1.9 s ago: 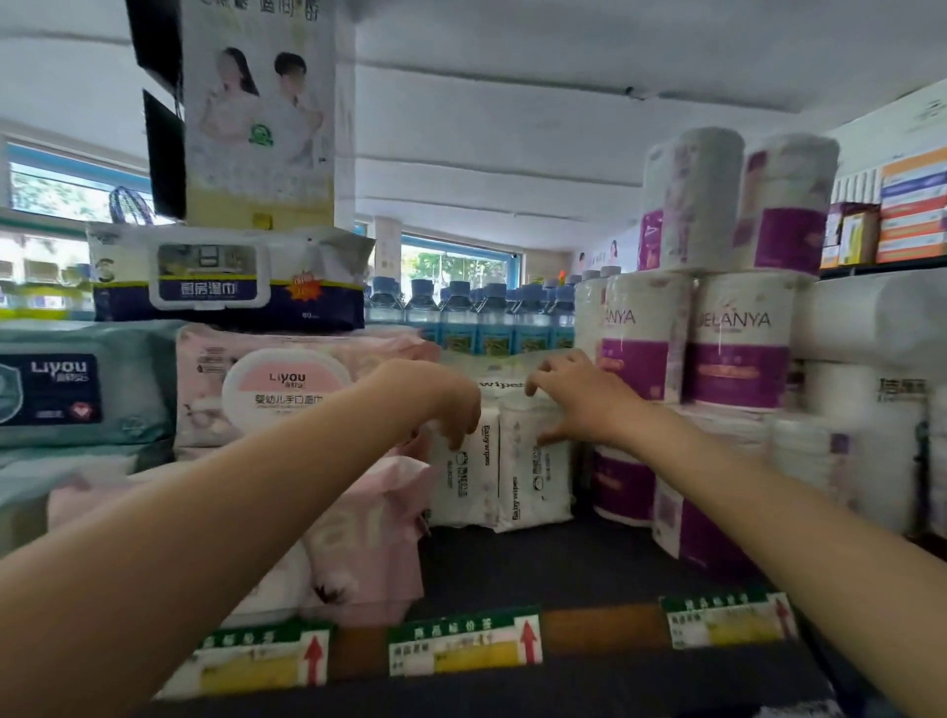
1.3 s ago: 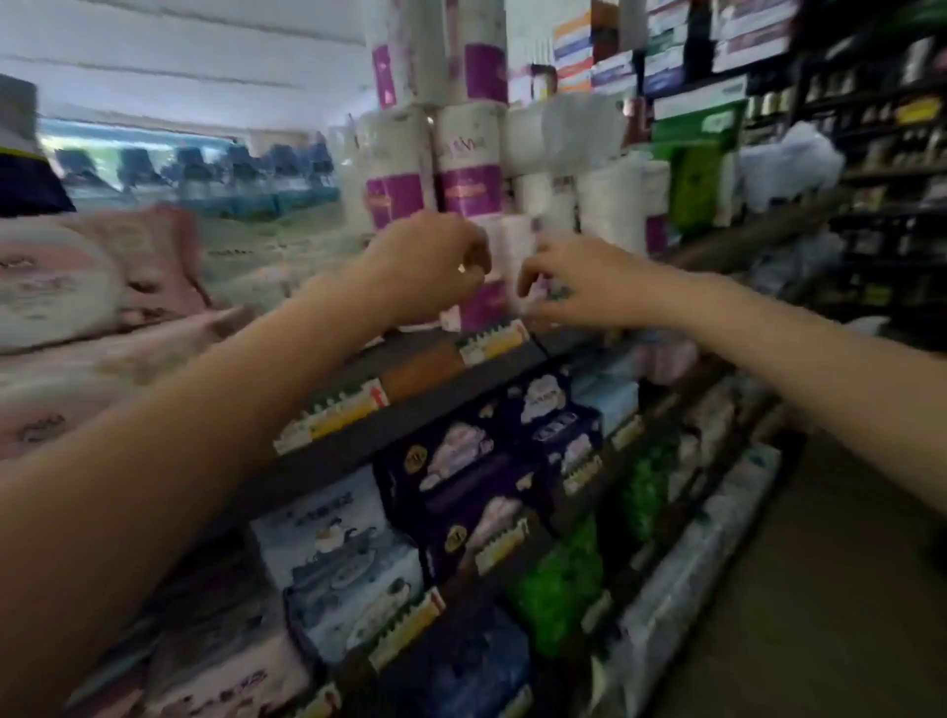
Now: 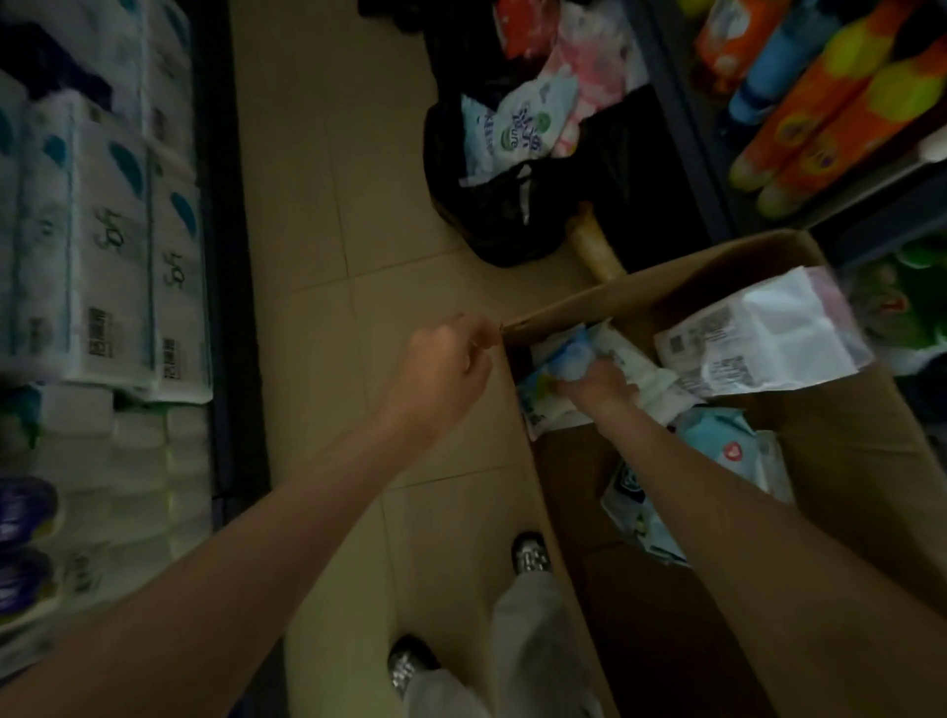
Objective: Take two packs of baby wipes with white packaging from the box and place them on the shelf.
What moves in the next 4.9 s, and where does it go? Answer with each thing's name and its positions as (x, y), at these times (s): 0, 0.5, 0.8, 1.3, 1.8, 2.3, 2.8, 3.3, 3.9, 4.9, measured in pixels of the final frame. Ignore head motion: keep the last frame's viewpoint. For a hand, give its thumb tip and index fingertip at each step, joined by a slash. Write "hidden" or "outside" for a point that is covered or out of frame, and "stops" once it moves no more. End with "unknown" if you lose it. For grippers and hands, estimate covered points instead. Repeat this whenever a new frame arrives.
small blue and white wipes pack: (559, 370) (643, 400) (523, 280) (525, 309) (450, 264) (405, 321) hidden hidden hidden hidden
small white baby wipes pack: hidden (573, 349) (565, 389) (659, 309) (505, 293) (476, 345) outside hidden hidden hidden
small white baby wipes pack: hidden hidden (648, 368) (648, 368) (618, 369) (633, 332) hidden hidden hidden hidden
left hand: (475, 344)/(496, 334) (627, 425)/(620, 400) (528, 292)/(513, 275) (525, 303)/(517, 305) (500, 291)/(483, 281) (470, 337)/(451, 329) unknown
right hand: (546, 377)/(585, 362) (640, 366)/(613, 367) (574, 395)/(584, 402) (667, 306)/(662, 312) (636, 328)/(635, 360) (615, 346)/(639, 340) unknown

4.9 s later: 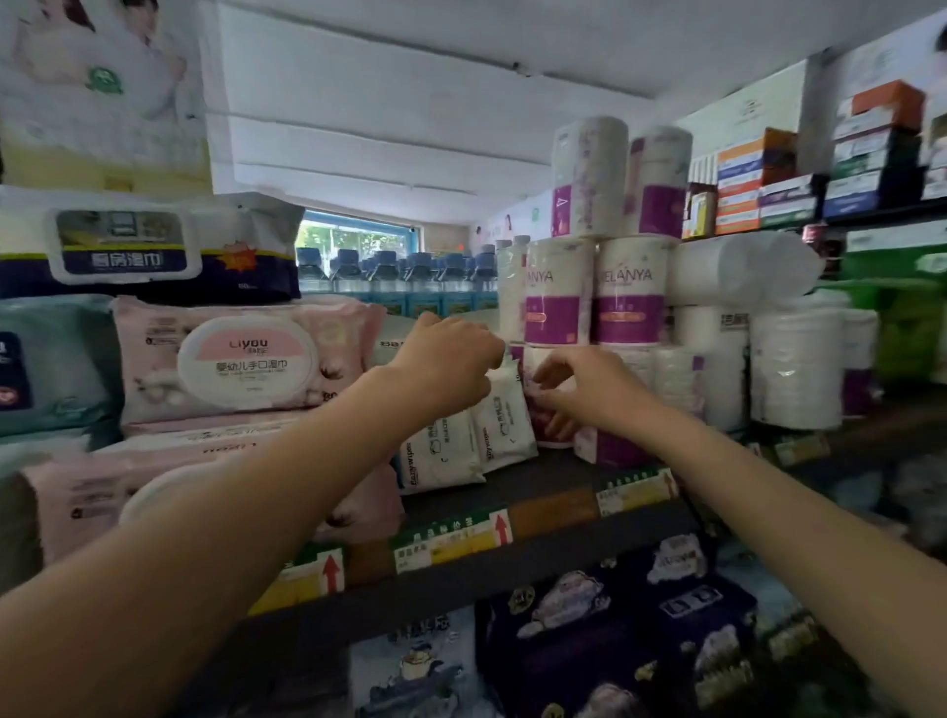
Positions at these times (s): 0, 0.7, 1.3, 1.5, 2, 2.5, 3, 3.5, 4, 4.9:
small white baby wipes pack: hidden hidden hidden hidden hidden hidden outside (656, 420) (528, 451) hidden
small white baby wipes pack: hidden hidden hidden hidden hidden hidden hidden (628, 308) (532, 376) (506, 432)

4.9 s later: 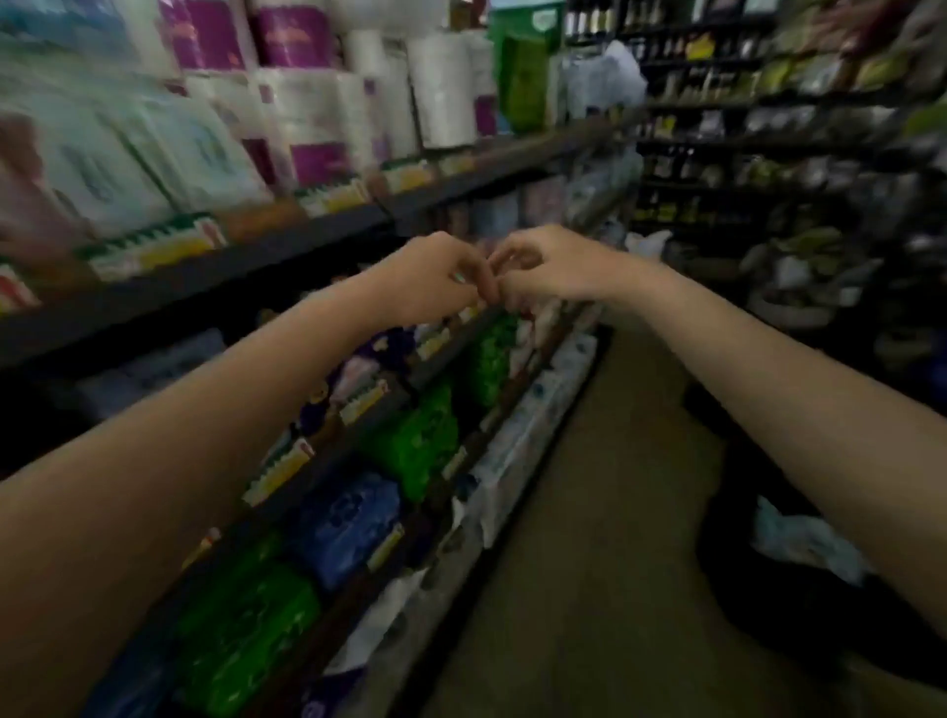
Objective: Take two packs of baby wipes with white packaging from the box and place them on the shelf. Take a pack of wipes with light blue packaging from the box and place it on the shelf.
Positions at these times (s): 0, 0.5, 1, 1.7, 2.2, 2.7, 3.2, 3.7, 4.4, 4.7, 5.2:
left hand: (481, 288)/(499, 300) (932, 673)/(945, 687) outside outside outside unknown
right hand: (486, 283)/(484, 276) outside outside outside outside unknown

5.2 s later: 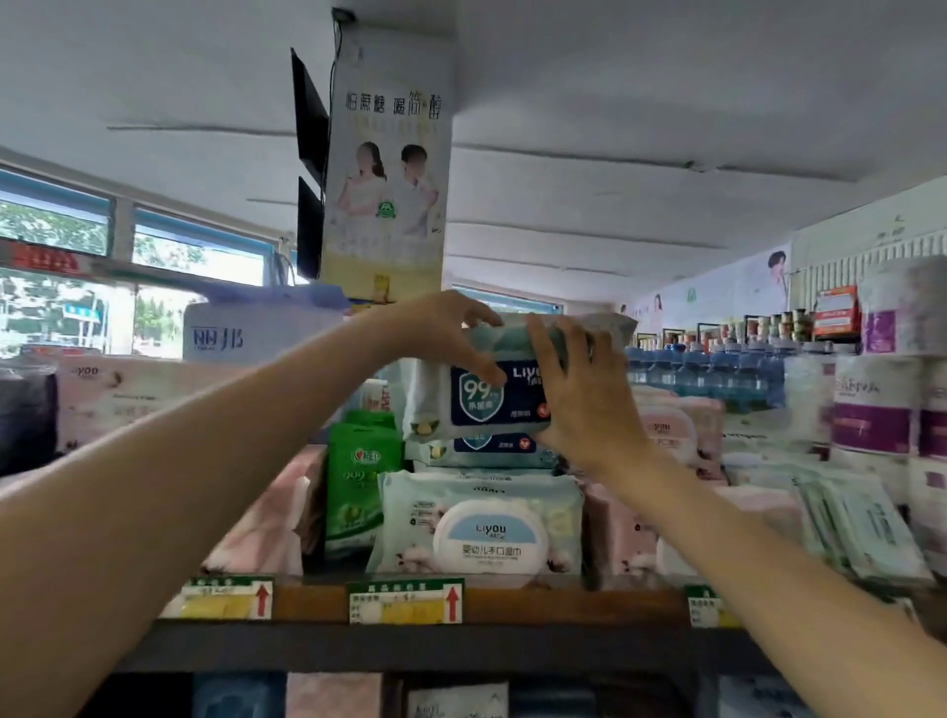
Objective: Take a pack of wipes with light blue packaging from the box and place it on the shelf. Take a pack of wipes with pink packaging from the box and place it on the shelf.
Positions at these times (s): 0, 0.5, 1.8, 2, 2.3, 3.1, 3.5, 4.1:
light blue Liyou wipes pack: (503, 379) (441, 413) hidden hidden hidden hidden (609, 456) (609, 456)
pink and white Liyou wipes pack: hidden hidden hidden hidden hidden hidden outside (711, 304)
left hand: (502, 378)/(505, 321) (518, 435)/(546, 378) unknown
right hand: (523, 443)/(535, 322) (536, 462)/(531, 376) unknown

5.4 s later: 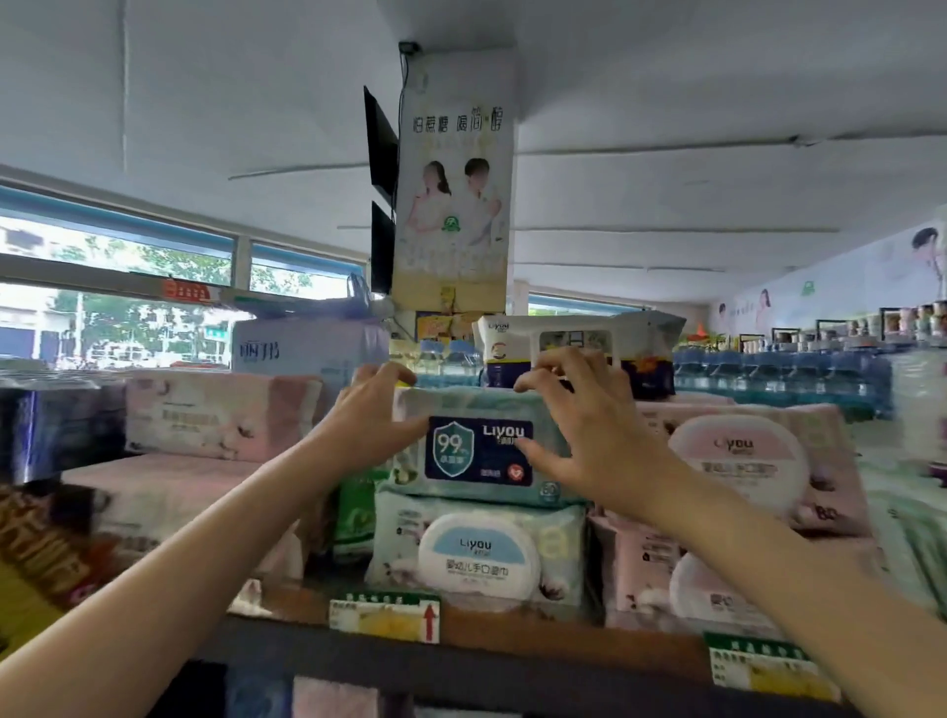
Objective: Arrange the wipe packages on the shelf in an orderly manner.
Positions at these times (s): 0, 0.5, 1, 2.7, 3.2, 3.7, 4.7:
green wipes pack: (360, 508) (360, 508) (371, 484) hidden (365, 464) (347, 469) (333, 507)
left hand: (432, 421)/(418, 379) (425, 526)/(429, 465) (347, 426)/(364, 421) unknown
right hand: (515, 439)/(522, 388) (431, 485)/(443, 420) (366, 474)/(370, 465) unknown

